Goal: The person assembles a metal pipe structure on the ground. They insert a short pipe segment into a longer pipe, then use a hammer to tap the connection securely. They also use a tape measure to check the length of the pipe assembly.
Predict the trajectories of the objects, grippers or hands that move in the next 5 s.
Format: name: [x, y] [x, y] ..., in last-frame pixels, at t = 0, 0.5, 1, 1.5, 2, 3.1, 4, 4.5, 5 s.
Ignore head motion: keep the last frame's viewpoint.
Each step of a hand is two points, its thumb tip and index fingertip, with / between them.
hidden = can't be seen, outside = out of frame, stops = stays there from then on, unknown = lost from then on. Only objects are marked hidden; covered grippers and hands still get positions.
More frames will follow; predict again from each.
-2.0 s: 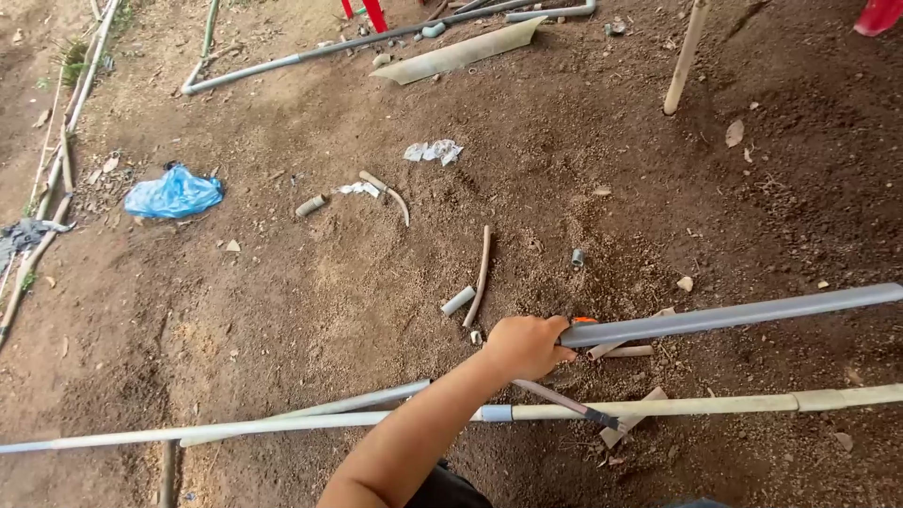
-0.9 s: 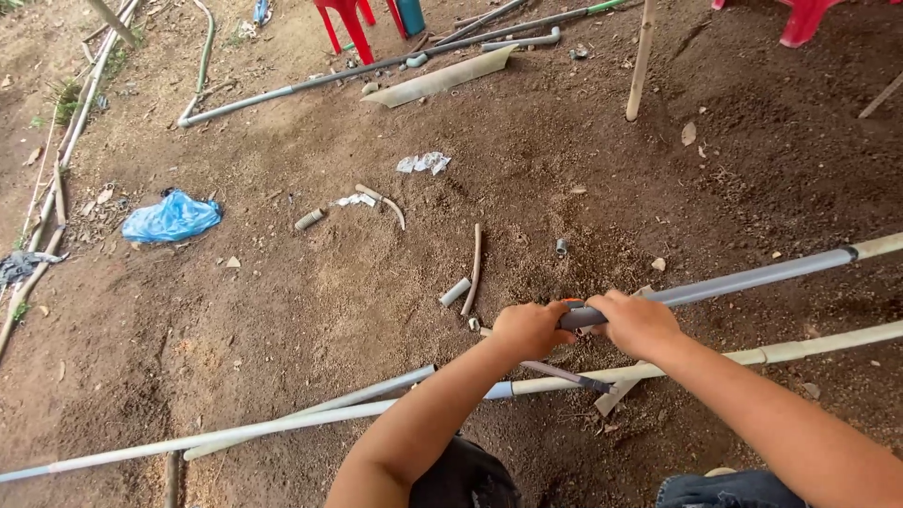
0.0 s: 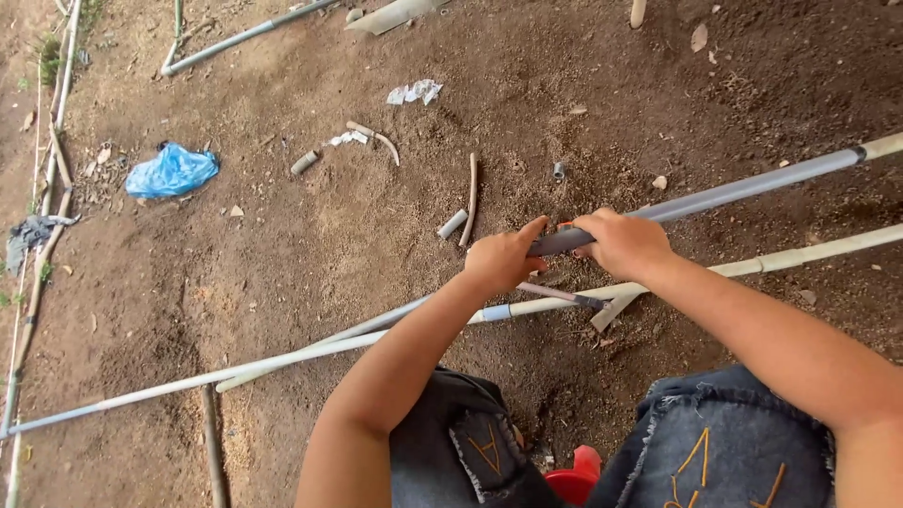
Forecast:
long grey pipe with pale extension: [705, 199] [697, 216] [669, 187] [661, 207] [654, 200] [607, 147] stops
black tape roll: hidden hidden hidden hidden hidden [595, 234] [579, 213] [575, 226] [571, 232]
left hand: [545, 271]/[541, 223] [547, 273]/[545, 238] [525, 272]/[515, 248] [514, 282]/[509, 266] [524, 276]/[516, 255] [581, 241]/[584, 235] [553, 208]/[560, 192] [563, 219]/[564, 211] [553, 218]/[557, 216]
right hand: [578, 252]/[574, 229] [593, 250]/[586, 231] [570, 252]/[566, 238] [564, 263]/[551, 250] [554, 264]/[547, 250] [625, 194]/[613, 198] [585, 232]/[590, 219] [557, 257]/[573, 248] [557, 265]/[576, 259]

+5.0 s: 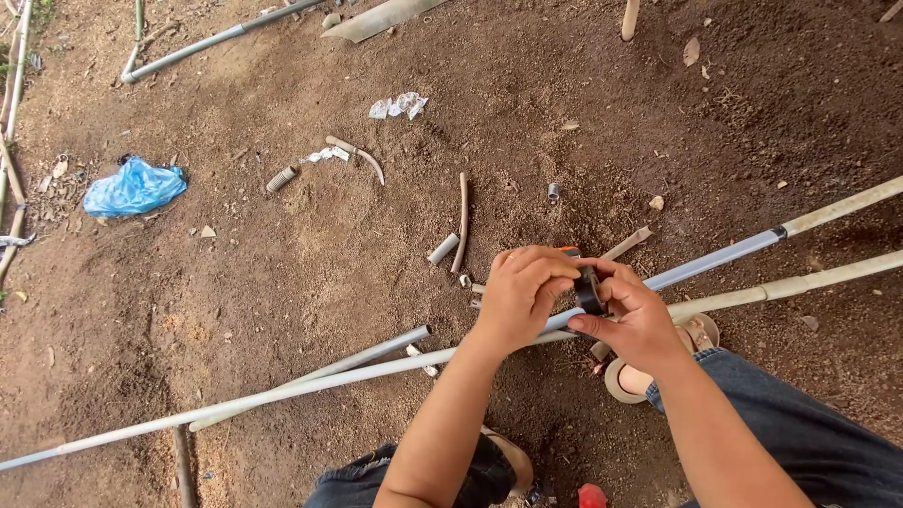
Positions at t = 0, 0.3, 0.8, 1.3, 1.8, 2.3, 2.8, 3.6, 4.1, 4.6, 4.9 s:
long grey pipe with pale extension: [677, 274] [677, 274] [677, 274] [677, 274] [677, 274] [677, 274] [633, 271] [627, 243] [642, 242] [655, 240] [650, 240]
black tape roll: [588, 289] [591, 301] [585, 308] [580, 317] [561, 306] [581, 333] [570, 380] [556, 364] [540, 355] stops
left hand: [571, 278]/[575, 275] [577, 290]/[572, 287] [563, 287]/[561, 290] [577, 304]/[574, 275] [551, 289]/[553, 291] [518, 323]/[507, 313] [527, 350]/[517, 331] [519, 322]/[520, 307] [527, 323]/[533, 297] [513, 319]/[517, 301] [512, 317]/[516, 299]
right hand: [573, 323]/[593, 315] [577, 334]/[597, 321] [571, 348]/[596, 328] [558, 346]/[571, 316] [564, 331]/[556, 302] [571, 318]/[562, 321] [551, 362]/[552, 368] [544, 348]/[537, 346] [529, 330]/[524, 334] [534, 324]/[529, 325] [532, 337]/[523, 332]

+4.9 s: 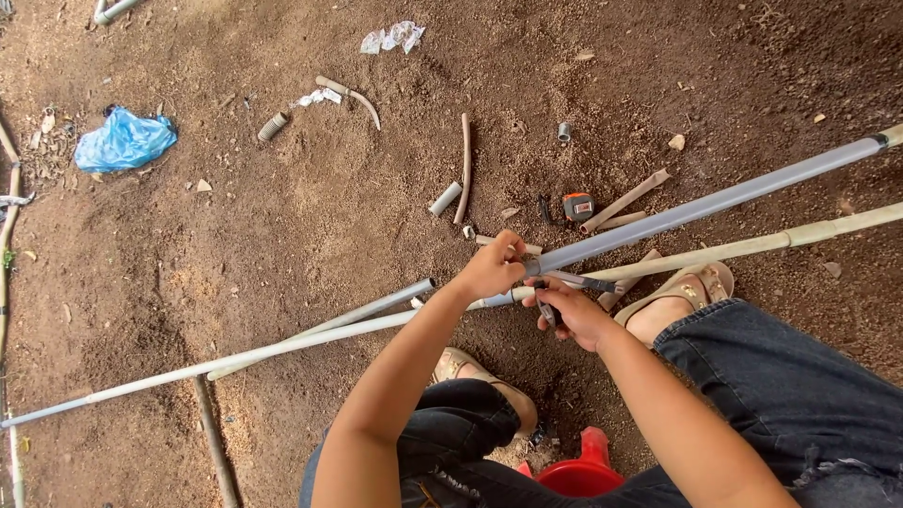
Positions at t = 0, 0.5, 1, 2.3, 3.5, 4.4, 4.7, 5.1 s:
black tape roll: [549, 310] [548, 302] [548, 299] [559, 302] [563, 300] [567, 283] [567, 274] [542, 211]
left hand: [518, 271]/[523, 252] [526, 282]/[533, 254] [540, 289]/[540, 257] [537, 276]/[545, 253] [539, 286]/[541, 262] [550, 270]/[558, 248] [549, 273]/[557, 252] [548, 275]/[544, 255]
right hand: [539, 291]/[530, 286] [538, 303]/[535, 287] [537, 314]/[536, 291] [557, 304]/[546, 286] [566, 309]/[550, 277] [559, 289]/[565, 296] [558, 303]/[567, 302] [543, 218]/[545, 217]

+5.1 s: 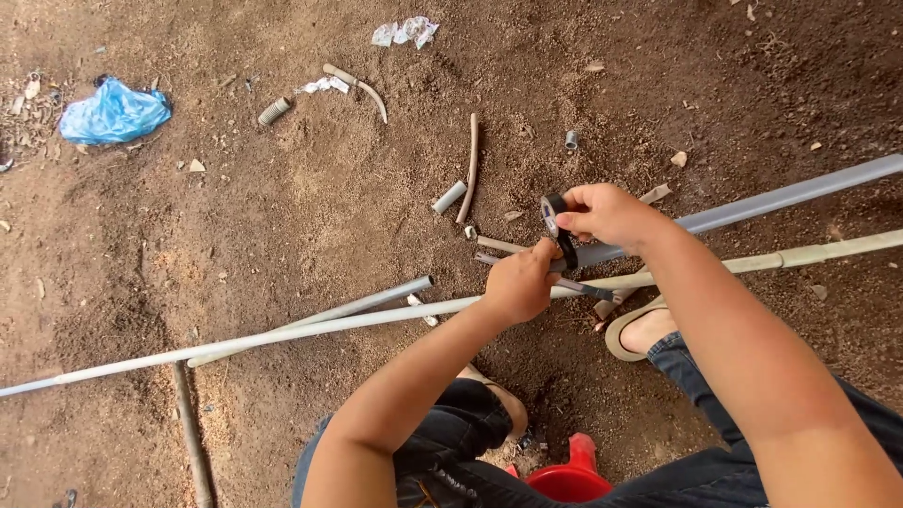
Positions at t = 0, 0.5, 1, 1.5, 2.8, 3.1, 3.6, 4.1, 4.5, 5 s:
long grey pipe with pale extension: [727, 214] [740, 205] [745, 212] [745, 201] [730, 212] [728, 210] [743, 217] [755, 211] [755, 216] [749, 208]
black tape roll: [555, 216] [570, 255] [569, 278] [582, 252] [571, 279] [589, 263] [570, 237] [569, 232] [579, 282] [569, 230]
left hand: [555, 281]/[551, 260] [557, 274]/[559, 251] [560, 276]/[567, 253] [552, 263]/[550, 256] [558, 267]/[561, 243] [556, 270]/[558, 248] [563, 281]/[562, 262] [568, 275]/[580, 246] [566, 278]/[578, 249] [568, 276]/[553, 258]
right hand: [555, 223]/[556, 222] [547, 227]/[574, 245] [560, 278]/[561, 288] [583, 286]/[586, 281] [585, 289]/[575, 294] [583, 296]/[590, 283] [565, 224]/[588, 241] [571, 276]/[568, 278] [575, 285]/[574, 297] [573, 243]/[570, 244]

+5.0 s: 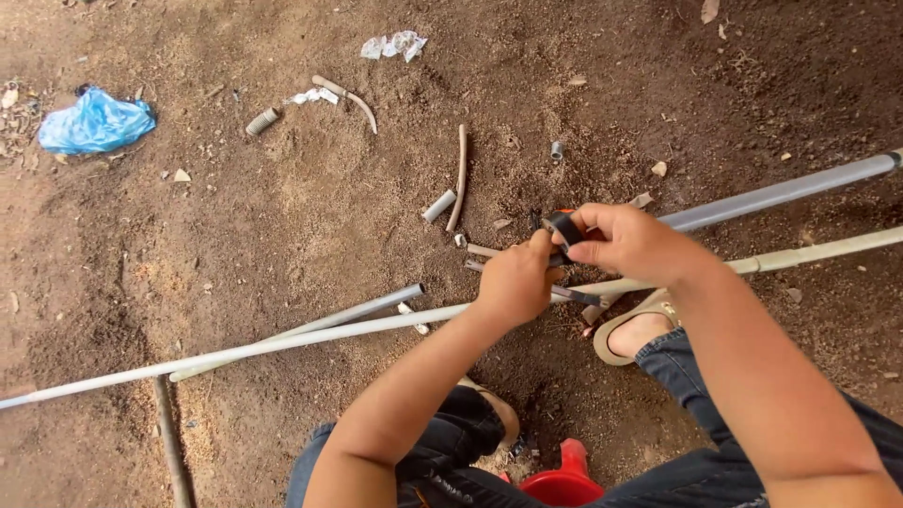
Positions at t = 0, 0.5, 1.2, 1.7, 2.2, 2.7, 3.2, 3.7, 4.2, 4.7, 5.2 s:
long grey pipe with pale extension: [727, 209] [736, 203] [738, 218] [734, 220] [708, 238] [726, 242] [689, 241] [688, 221] [698, 225] [706, 214] [696, 189]
black tape roll: [560, 230] [549, 222] [565, 282] [555, 301] [561, 315] [561, 320] [614, 321] [573, 354] [593, 290] [610, 275] [613, 245]
left hand: [559, 277]/[544, 260] [555, 273]/[556, 250] [556, 277]/[560, 253] [539, 281]/[549, 262] [540, 296]/[537, 283] [588, 284]/[553, 298] [548, 290]/[532, 294] [542, 281]/[535, 247] [539, 290]/[546, 260] [525, 229]/[553, 230] [566, 236]/[554, 208]
right hand: [564, 243]/[561, 244] [563, 227]/[577, 229] [568, 288]/[555, 287] [545, 272]/[545, 280] [555, 295]/[550, 307] [563, 304]/[557, 315] [599, 295]/[581, 298] [558, 336]/[564, 334] [592, 249]/[578, 268] [612, 246]/[592, 234] [626, 210]/[603, 200]

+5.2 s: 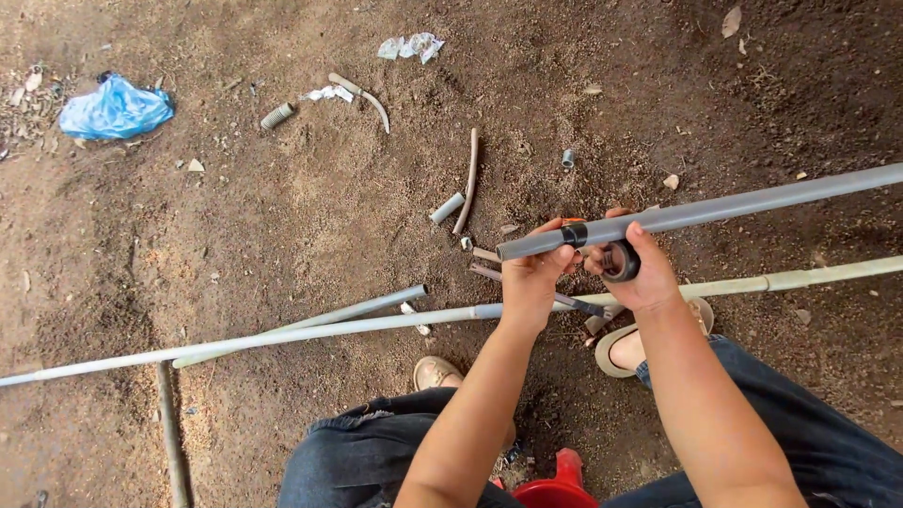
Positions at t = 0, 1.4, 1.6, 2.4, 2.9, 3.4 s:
long grey pipe with pale extension: [705, 210] [690, 227] [690, 228] [676, 238] [663, 238] [635, 223]
black tape roll: [618, 261] [591, 277] [589, 278] [579, 330] [621, 349] [607, 367]
left hand: [571, 250]/[560, 221] [472, 249]/[516, 243] [498, 257]/[509, 252] [537, 284]/[523, 267] [530, 276]/[520, 267] [480, 236]/[485, 231]
right hand: [633, 226]/[610, 216] [586, 234]/[576, 251] [586, 237]/[577, 255] [567, 293]/[549, 306] [585, 324]/[591, 341] [570, 348]/[574, 340]

